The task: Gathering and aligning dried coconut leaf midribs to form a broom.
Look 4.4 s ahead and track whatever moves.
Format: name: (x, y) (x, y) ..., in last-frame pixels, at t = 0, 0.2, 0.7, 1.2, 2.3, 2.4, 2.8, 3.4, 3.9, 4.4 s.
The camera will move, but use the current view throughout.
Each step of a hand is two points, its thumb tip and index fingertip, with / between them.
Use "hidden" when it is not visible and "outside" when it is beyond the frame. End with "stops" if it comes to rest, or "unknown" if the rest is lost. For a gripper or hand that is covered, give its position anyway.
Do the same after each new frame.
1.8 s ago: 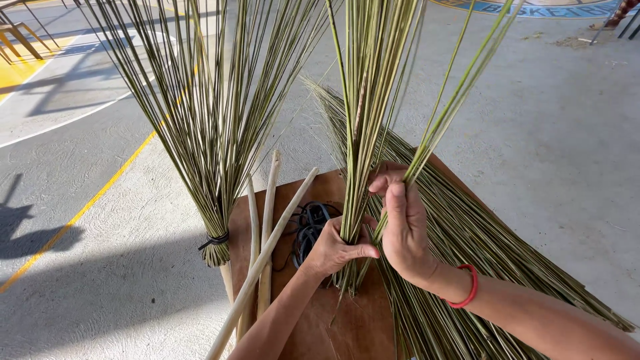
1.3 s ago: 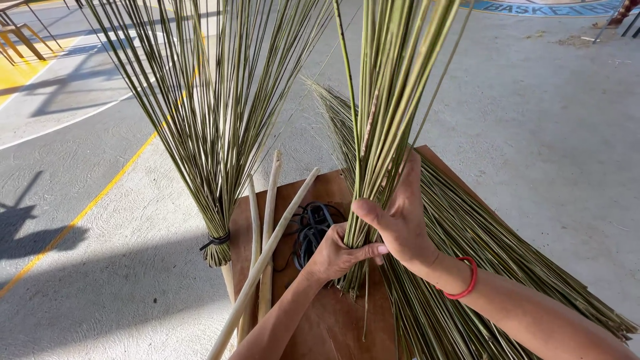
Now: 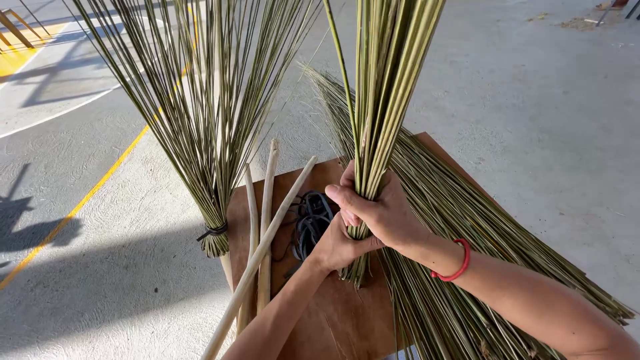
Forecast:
large untied bundle of coconut midribs: (376, 135) (374, 132) (362, 131) (365, 131) (361, 133) stops
small bunch of coconut midribs: hidden hidden hidden hidden (481, 217) (479, 221) (476, 222) (485, 219) (476, 220) (496, 139)
left hand: (391, 242)/(382, 219) (390, 234)/(379, 236) (381, 231)/(365, 247) (384, 234)/(367, 249) (382, 231)/(367, 244) (382, 231)/(367, 244) (382, 231)/(366, 245) (381, 231)/(365, 245) (382, 232)/(364, 245) (378, 228)/(364, 241)
right hand: (335, 192)/(349, 197) (376, 193)/(347, 173) (462, 186)/(473, 188) (455, 190)/(464, 192) (444, 182)/(446, 190) (442, 185)/(443, 195) (433, 190)/(433, 199) (450, 180)/(452, 188) (440, 173)/(442, 181) (506, 115)/(492, 123)

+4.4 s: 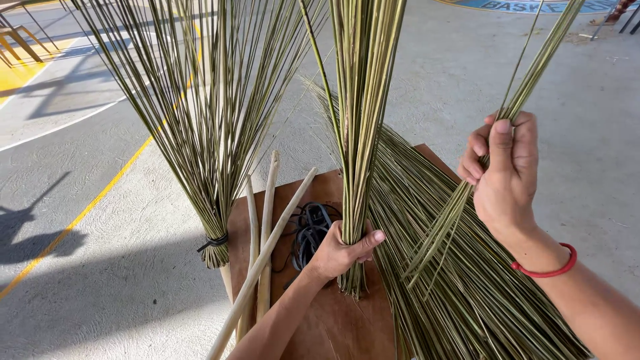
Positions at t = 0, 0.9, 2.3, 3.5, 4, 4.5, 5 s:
large untied bundle of coconut midribs: (360, 140) (359, 141) (389, 139) (353, 145) stops
small bunch of coconut midribs: (495, 145) (447, 163) hidden hidden hidden hidden hidden
left hand: (381, 233)/(368, 247) (381, 239)/(375, 243) (388, 253)/(383, 242) (382, 239)/(371, 251) (383, 242)/(373, 255) stops
right hand: (504, 122)/(490, 130) (426, 201)/(410, 203) (348, 201)/(353, 201) (391, 311)/(388, 294) (420, 318)/(414, 309) (453, 195)/(465, 195) (454, 193)/(464, 193)

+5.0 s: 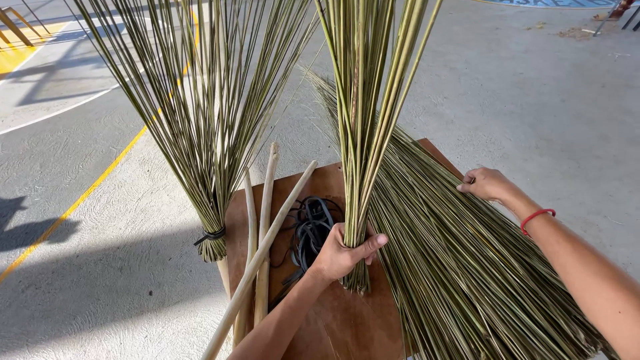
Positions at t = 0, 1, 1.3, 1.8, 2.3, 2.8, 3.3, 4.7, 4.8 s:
large untied bundle of coconut midribs: (364, 138) (361, 137) (359, 138) (358, 138) (384, 139) (411, 136) (393, 138) (345, 138) (344, 137)
small bunch of coconut midribs: hidden (459, 229) (473, 199) (553, 138) (434, 133) hidden hidden hidden hidden
left hand: (385, 239)/(373, 252) (385, 235)/(372, 247) (383, 236)/(372, 248) (382, 245)/(374, 246) (388, 263)/(384, 246) (396, 259)/(384, 253) (389, 254)/(385, 239) (383, 229)/(371, 240) (382, 229)/(370, 240)
right hand: (458, 189)/(467, 189) (418, 189)/(424, 201) (446, 147)/(446, 160) (639, 60)/(601, 86) (408, 171)/(396, 155) (360, 182)/(361, 178) (346, 195)/(352, 181) (470, 192)/(483, 205) (468, 193)/(480, 207)

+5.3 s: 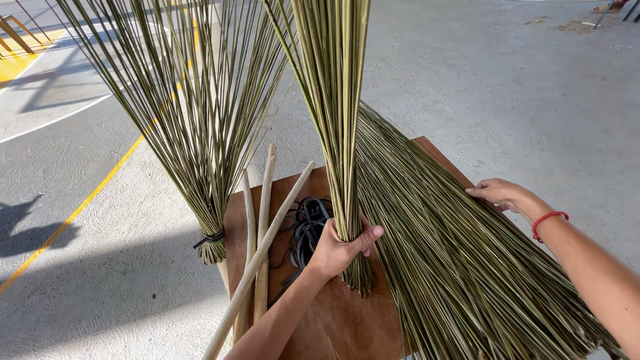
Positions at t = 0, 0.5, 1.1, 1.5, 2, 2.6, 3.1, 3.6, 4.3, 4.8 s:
large untied bundle of coconut midribs: (339, 138) (339, 137) (339, 137) (341, 138) (339, 140) (340, 141) (336, 138) (337, 138) (388, 144) (389, 139)
small bunch of coconut midribs: hidden hidden hidden (503, 206) (501, 193) (537, 141) (638, 71) (570, 145) hidden hidden
left hand: (381, 229)/(370, 241) (382, 230)/(369, 241) (382, 230)/(369, 240) (383, 232)/(370, 242) (380, 231)/(368, 241) (381, 232)/(369, 241) (378, 230)/(366, 240) (378, 229)/(367, 237) (383, 271)/(385, 232) (385, 256)/(381, 240)
right hand: (467, 191)/(472, 200) (467, 192)/(472, 198) (470, 194)/(474, 196) (472, 188)/(476, 194) (472, 175)/(473, 180) (507, 140)/(518, 148) (620, 80)/(620, 97) (617, 97)/(562, 130) (357, 220)/(384, 177) (340, 196)/(349, 191)

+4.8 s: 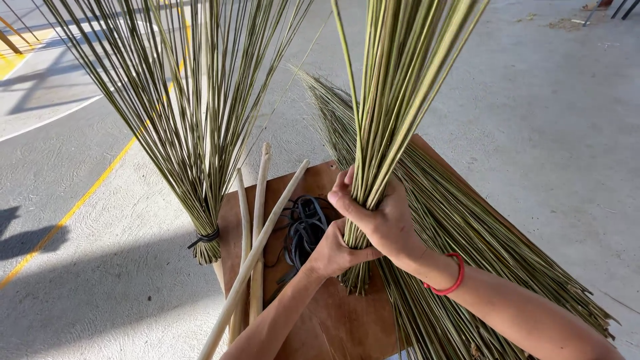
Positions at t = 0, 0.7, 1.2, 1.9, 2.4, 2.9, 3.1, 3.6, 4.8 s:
large untied bundle of coconut midribs: (384, 138) (368, 138) (351, 137) (353, 142) (350, 140) stops
small bunch of coconut midribs: hidden hidden hidden hidden (461, 239) (446, 260) (453, 256) (481, 226) (452, 168)
left hand: (381, 254)/(378, 238) (379, 244)/(373, 231) (378, 236)/(370, 236) stops
right hand: (337, 196)/(346, 190) (328, 183)/(338, 185) (354, 175)/(349, 168) (421, 217)/(433, 218) (421, 202)/(431, 209) (404, 239)/(420, 238) (413, 232)/(427, 235) (444, 189)/(435, 199) (432, 186)/(415, 206)

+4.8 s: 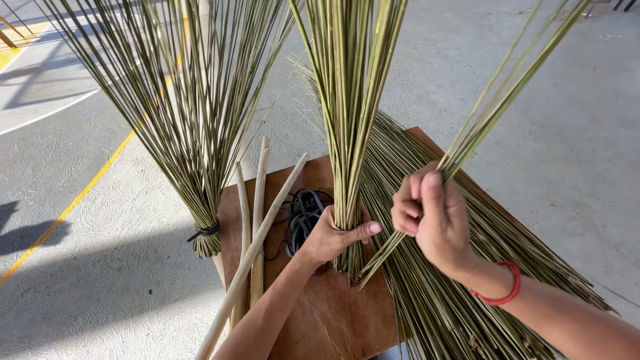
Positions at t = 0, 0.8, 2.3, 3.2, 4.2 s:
large untied bundle of coconut midribs: (348, 132) (386, 132) (377, 132) (360, 128) (360, 128)
left hand: (378, 227)/(369, 226) (379, 219)/(371, 193) (381, 236)/(373, 207) (376, 224)/(361, 231) (376, 225)/(361, 231)
right hand: (434, 179)/(416, 199) (359, 221)/(381, 185) (333, 198)/(339, 200) (445, 197)/(458, 197) (441, 161)/(434, 170)

